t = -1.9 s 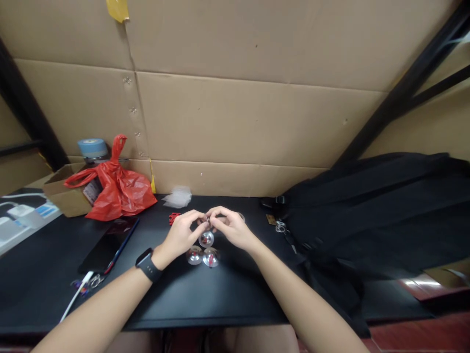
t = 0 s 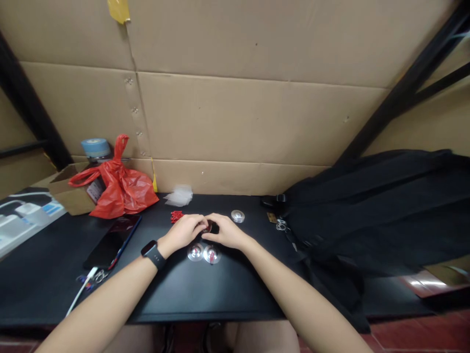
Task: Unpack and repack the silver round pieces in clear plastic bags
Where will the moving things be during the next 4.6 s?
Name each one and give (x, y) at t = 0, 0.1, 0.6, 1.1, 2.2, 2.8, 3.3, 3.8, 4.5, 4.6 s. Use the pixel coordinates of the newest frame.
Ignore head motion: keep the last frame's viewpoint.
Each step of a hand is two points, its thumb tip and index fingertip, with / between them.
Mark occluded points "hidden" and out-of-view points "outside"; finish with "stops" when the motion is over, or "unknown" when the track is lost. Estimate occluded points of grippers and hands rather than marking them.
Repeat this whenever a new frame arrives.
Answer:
silver round disc: (209, 227) (208, 222) (238, 207) (237, 214) stops
silver round disc: (212, 254) (212, 254) (212, 254) (212, 254) (212, 254) (212, 254) (206, 255) (209, 233) (206, 222) (205, 218)
small red pin: (207, 227) (206, 223) (174, 209) (166, 223) hidden hidden hidden hidden hidden hidden
small red pin: (212, 256) (212, 256) (212, 256) (212, 256) (212, 256) (212, 256) (206, 257) (210, 235) (206, 224) (205, 221)
left hand: (206, 227)/(208, 229) (206, 223)/(208, 225) (173, 208)/(173, 210) (164, 226)/(166, 223) (166, 211)/(172, 212) (176, 209)/(176, 213) (172, 204)/(173, 206) (188, 218)/(193, 220) (204, 221)/(204, 224) (203, 221)/(204, 223)
right hand: (202, 237)/(201, 225) (202, 232)/(201, 221) (232, 212)/(234, 200) (236, 221)/(237, 214) (237, 219)/(232, 213) (235, 216)/(233, 211) (211, 256)/(206, 252) (206, 232)/(208, 233) (208, 225)/(215, 225) (208, 225)/(214, 224)

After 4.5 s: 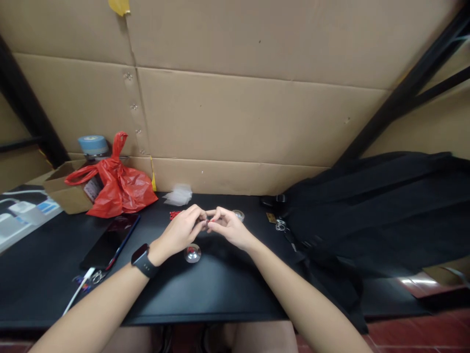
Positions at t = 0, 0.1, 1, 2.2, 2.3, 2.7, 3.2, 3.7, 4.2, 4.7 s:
silver round disc: (207, 222) (206, 218) (230, 203) (238, 216) (238, 216) (238, 216) hidden hidden hidden hidden
silver round disc: (192, 254) (192, 254) (192, 254) (190, 254) (191, 254) (203, 223) (219, 209) (237, 216) (237, 218) (238, 222)
small red pin: (207, 224) (206, 221) (186, 203) hidden hidden hidden hidden hidden hidden hidden
small red pin: (192, 251) (192, 251) (192, 251) (190, 251) (191, 251) (205, 221) (179, 209) (173, 213) hidden hidden
left hand: (205, 222)/(205, 224) (204, 221)/(205, 223) (183, 206)/(181, 206) (174, 202)/(176, 204) (176, 203)/(178, 205) (203, 225)/(203, 227) (175, 210)/(176, 212) (174, 213)/(174, 215) (168, 204)/(170, 204) (155, 218)/(159, 215)
right hand: (209, 225)/(216, 225) (209, 225)/(215, 224) (234, 203)/(234, 197) (193, 264)/(187, 252) (190, 256)/(187, 255) (205, 220)/(207, 221) (215, 213)/(219, 207) (235, 214)/(237, 211) (234, 225)/(232, 211) (238, 226)/(234, 216)

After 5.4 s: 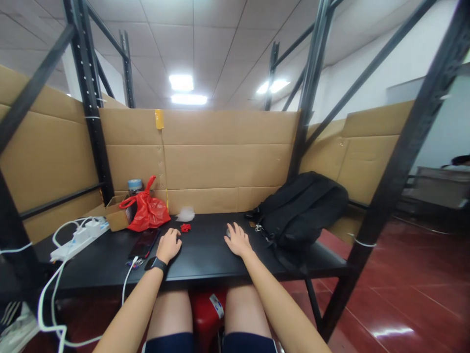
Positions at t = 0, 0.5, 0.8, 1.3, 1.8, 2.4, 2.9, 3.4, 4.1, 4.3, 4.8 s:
left hand: (178, 240)/(180, 236) (182, 264)/(184, 252) (182, 266)/(184, 253) (181, 268)/(184, 255) (182, 268)/(185, 255) (183, 268)/(185, 255) (188, 232)/(190, 227) (188, 225)/(187, 226) stops
right hand: (227, 237)/(229, 225) (230, 262)/(226, 250) (232, 264)/(228, 252) (233, 265)/(229, 253) (233, 265)/(229, 254) (233, 264)/(229, 253) (234, 239)/(230, 227) (227, 226)/(226, 220) (227, 223)/(226, 219) (227, 224)/(226, 221) (226, 219)/(225, 217)

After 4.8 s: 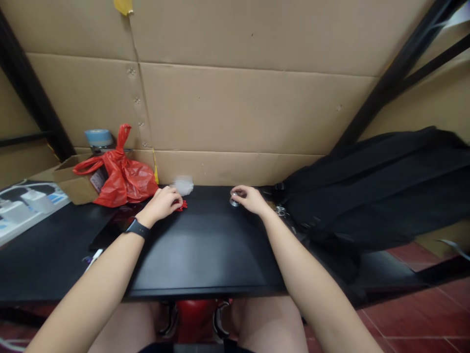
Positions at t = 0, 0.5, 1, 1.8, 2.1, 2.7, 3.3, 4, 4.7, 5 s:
silver round disc: hidden (237, 200) (237, 200) (237, 200) (237, 200) (236, 200) (235, 200) (213, 196) (201, 200) (201, 199)
silver round disc: (234, 199) (204, 197) (202, 199) (205, 200) (207, 200) (206, 216) stops
small red pin: (181, 203) (197, 199) (200, 199) (204, 201) (205, 206) (206, 214) stops
left hand: (181, 204)/(181, 205) (199, 200)/(199, 200) (200, 200)/(200, 201) (203, 201)/(203, 201) (203, 202)/(204, 197) (187, 199)/(191, 194) (183, 201)/(186, 199) (187, 192)/(188, 192) (200, 203)/(200, 193) (200, 201)/(198, 193)
right hand: (233, 196)/(232, 193) (203, 206)/(206, 192) (201, 210)/(203, 195) (207, 200)/(207, 205) (208, 205)/(209, 207) (221, 198)/(219, 198) (234, 201)/(232, 198) (213, 202)/(212, 192) (201, 212)/(205, 195) (201, 212)/(205, 195)

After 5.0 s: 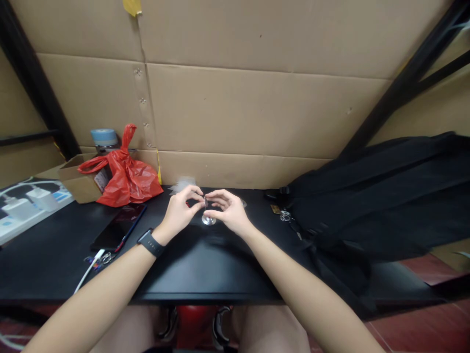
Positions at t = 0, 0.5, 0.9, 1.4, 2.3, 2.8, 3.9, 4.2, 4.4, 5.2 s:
silver round disc: (205, 202) (208, 202) (210, 204) (210, 212) (209, 222) (211, 215) (210, 207) (217, 203) (220, 201) (233, 192)
silver round disc: (209, 220) (209, 220) (209, 220) (209, 220) (228, 218) (222, 215) (212, 207) (219, 203) (222, 202) (236, 192)
small red pin: (209, 217) (209, 217) (209, 217) (217, 216) (228, 215) (224, 213) (207, 206) (213, 203) (216, 200) (233, 192)
small clear plastic bag: hidden hidden hidden hidden hidden hidden hidden (181, 190) (182, 189) (210, 199)
left hand: (203, 203)/(202, 196) (205, 203)/(204, 200) (208, 205)/(206, 205) (212, 217)/(214, 208) (209, 217)/(208, 221) (207, 212)/(207, 216) (185, 198)/(186, 196) (172, 197)/(176, 188) (174, 197)/(179, 188) (202, 202)/(207, 197)
right hand: (204, 215)/(209, 198) (211, 200)/(208, 204) (210, 204)/(209, 209) (217, 207)/(218, 210) (229, 217)/(228, 218) (225, 213)/(226, 216) (210, 214)/(209, 203) (218, 210)/(214, 201) (221, 208)/(217, 196) (231, 200)/(229, 189)

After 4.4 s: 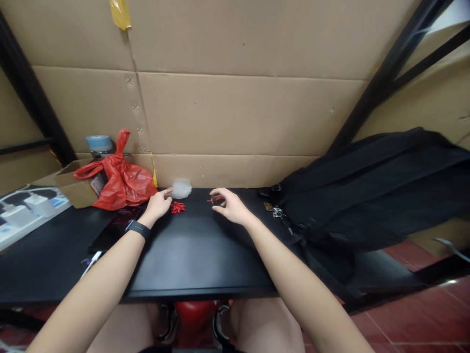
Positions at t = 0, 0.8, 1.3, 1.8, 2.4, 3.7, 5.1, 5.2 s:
silver round disc: (213, 201) (225, 192) (227, 193) (229, 212) (218, 216) (214, 215) (208, 210) (209, 211)
silver round disc: (214, 201) (227, 192) (229, 193) (229, 214) (218, 216) (214, 216) (208, 210) (209, 212)
small red pin: (210, 200) (227, 192) (229, 192) (230, 208) hidden hidden hidden (211, 211)
small clear plastic bag: (177, 191) (203, 199) (215, 217) (211, 211) stops
left hand: (170, 199)/(174, 190) (195, 202)/(200, 197) (213, 226)/(220, 217) (214, 230)/(221, 221) (211, 235)/(221, 228) (211, 235)/(220, 230) (202, 212)/(205, 208) (200, 209)/(204, 202)
right hand: (214, 208)/(210, 196) (224, 199)/(222, 189) (225, 200)/(223, 189) (233, 219)/(223, 210) (228, 224)/(217, 211) (216, 211)/(214, 207) (214, 211)/(212, 212) (214, 208)/(214, 212)

